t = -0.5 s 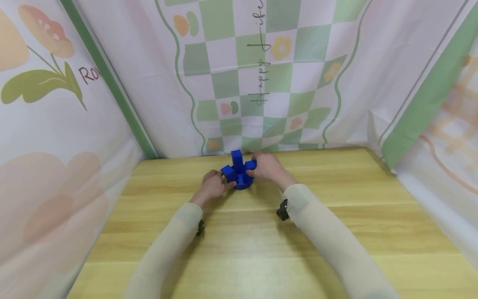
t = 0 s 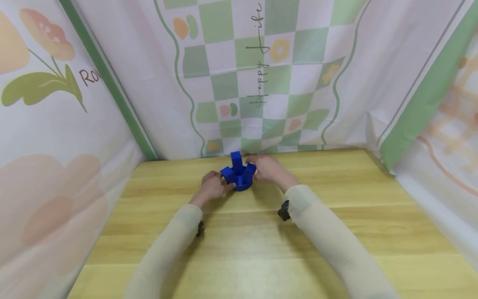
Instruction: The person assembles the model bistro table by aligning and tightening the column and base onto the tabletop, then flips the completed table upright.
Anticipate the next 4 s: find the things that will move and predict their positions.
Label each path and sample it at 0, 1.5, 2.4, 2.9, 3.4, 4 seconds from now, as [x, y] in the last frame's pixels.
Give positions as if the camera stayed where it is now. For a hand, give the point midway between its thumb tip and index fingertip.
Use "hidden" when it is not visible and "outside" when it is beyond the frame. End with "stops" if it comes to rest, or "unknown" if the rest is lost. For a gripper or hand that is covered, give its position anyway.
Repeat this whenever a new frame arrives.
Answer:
blue model bistro table: [240, 176] [239, 177] [241, 167] [240, 160] [243, 162] [244, 163]
left hand: [238, 178] [236, 185] [240, 171] [239, 167] [241, 167] [240, 163]
right hand: [260, 169] [262, 183] [262, 174] [261, 163] [265, 165] [267, 163]

